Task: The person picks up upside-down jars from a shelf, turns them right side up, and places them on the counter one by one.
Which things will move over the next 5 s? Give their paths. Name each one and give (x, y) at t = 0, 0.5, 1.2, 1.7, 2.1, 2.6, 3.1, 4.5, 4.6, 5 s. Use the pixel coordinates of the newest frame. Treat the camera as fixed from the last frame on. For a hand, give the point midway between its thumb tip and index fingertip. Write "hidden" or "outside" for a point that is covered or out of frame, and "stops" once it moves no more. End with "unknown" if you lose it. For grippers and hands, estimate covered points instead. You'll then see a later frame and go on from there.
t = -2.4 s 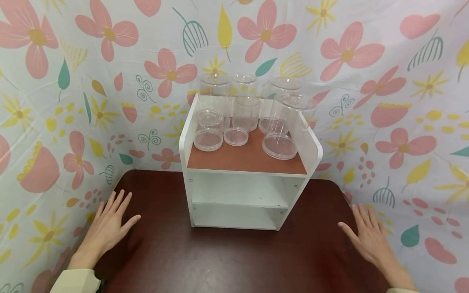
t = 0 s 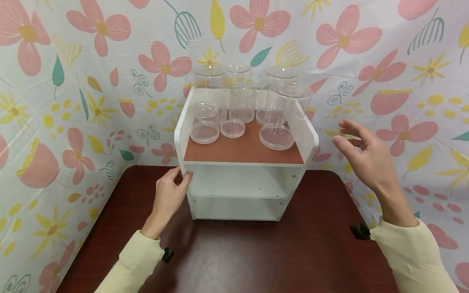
wide clear plastic jar: (285, 114) (285, 114) (285, 114) (285, 114) (284, 115) (287, 116) (300, 121) (318, 172) (318, 173) (314, 185)
right hand: (345, 130) (324, 111) (304, 100) (296, 95) (293, 100) (304, 94) (327, 98) (358, 150) (357, 154) (349, 169)

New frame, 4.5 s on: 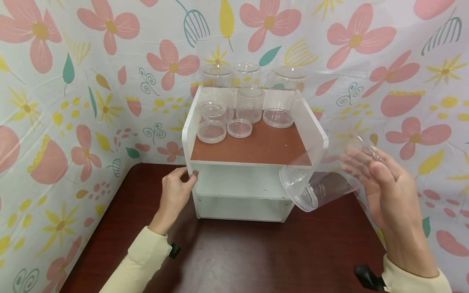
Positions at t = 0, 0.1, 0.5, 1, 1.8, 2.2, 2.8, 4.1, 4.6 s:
wide clear plastic jar: (328, 174) (327, 176) (323, 188) (313, 201) (295, 215) (289, 217) (282, 220) (265, 219) (260, 220)
left hand: (204, 171) (204, 171) (204, 170) (203, 170) (203, 170) (203, 170) (203, 189) (248, 229) (248, 229)
right hand: (371, 153) (370, 157) (361, 172) (350, 187) (329, 201) (323, 203) (316, 205) (300, 208) (294, 210)

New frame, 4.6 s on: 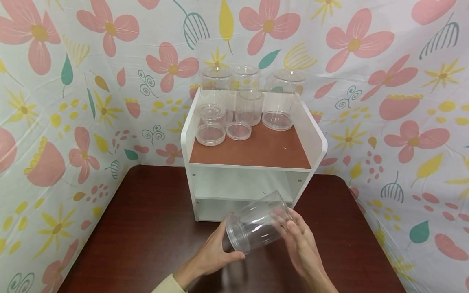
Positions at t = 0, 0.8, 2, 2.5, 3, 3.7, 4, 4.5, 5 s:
wide clear plastic jar: (259, 223) (248, 223) (222, 231) (211, 228) (204, 228) (213, 232) (215, 234) (218, 235) (220, 236)
left hand: (247, 232) (229, 225) (215, 222) (211, 220) (209, 215) (220, 222) (223, 223) (225, 225) (227, 226)
right hand: (293, 213) (310, 199) (310, 178) stops

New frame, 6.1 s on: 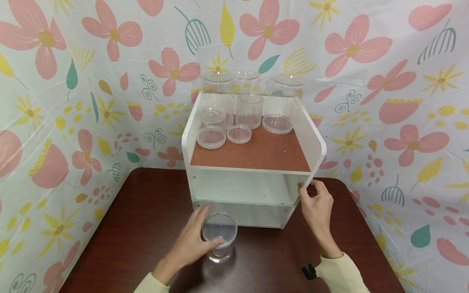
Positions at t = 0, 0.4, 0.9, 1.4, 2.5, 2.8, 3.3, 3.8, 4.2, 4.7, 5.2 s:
tall narrow clear plastic jar: (243, 106) (243, 106) (243, 106) (243, 106) (243, 106) (243, 106) (247, 104) (235, 114) (227, 125) (219, 144) (216, 166)
left hand: (225, 222) (220, 201) (230, 149) (238, 95) (251, 87) (251, 86) (252, 84) (241, 92) (229, 105) (217, 125) (212, 148)

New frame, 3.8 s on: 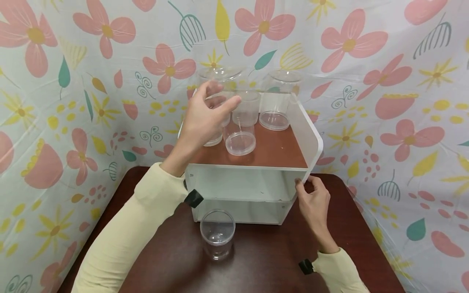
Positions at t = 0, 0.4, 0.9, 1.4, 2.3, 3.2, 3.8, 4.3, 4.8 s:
tall narrow clear plastic jar: (231, 112) (224, 123) (215, 142) (212, 164) (218, 197) (227, 205) (231, 207) (235, 209) (238, 210)
left hand: (236, 89) (225, 102) (213, 123) (208, 146) (213, 180) (223, 193) (226, 195) (227, 196) (230, 197)
right hand: (308, 179) (308, 179) (308, 179) (307, 179) (308, 179) (307, 179) (301, 202) (272, 219) (263, 226)

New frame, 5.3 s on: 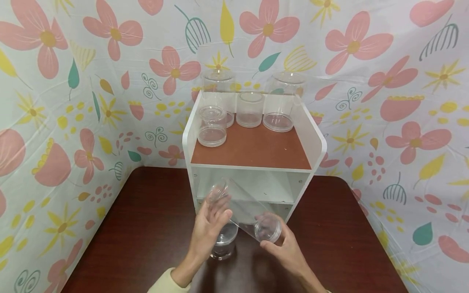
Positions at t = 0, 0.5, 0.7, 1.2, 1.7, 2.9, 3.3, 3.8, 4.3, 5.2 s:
tall narrow clear plastic jar: (245, 212) (260, 210) (267, 209) (281, 213) (285, 212) (288, 209) (285, 209) (277, 214) (265, 221) (253, 233)
left hand: (233, 198) (216, 191) (209, 190) (197, 184) (200, 175) (205, 173) stops
right hand: (269, 229) (285, 225) (294, 224) (312, 219) (322, 210) (309, 198) (304, 199) (290, 202) (275, 211) (263, 221)

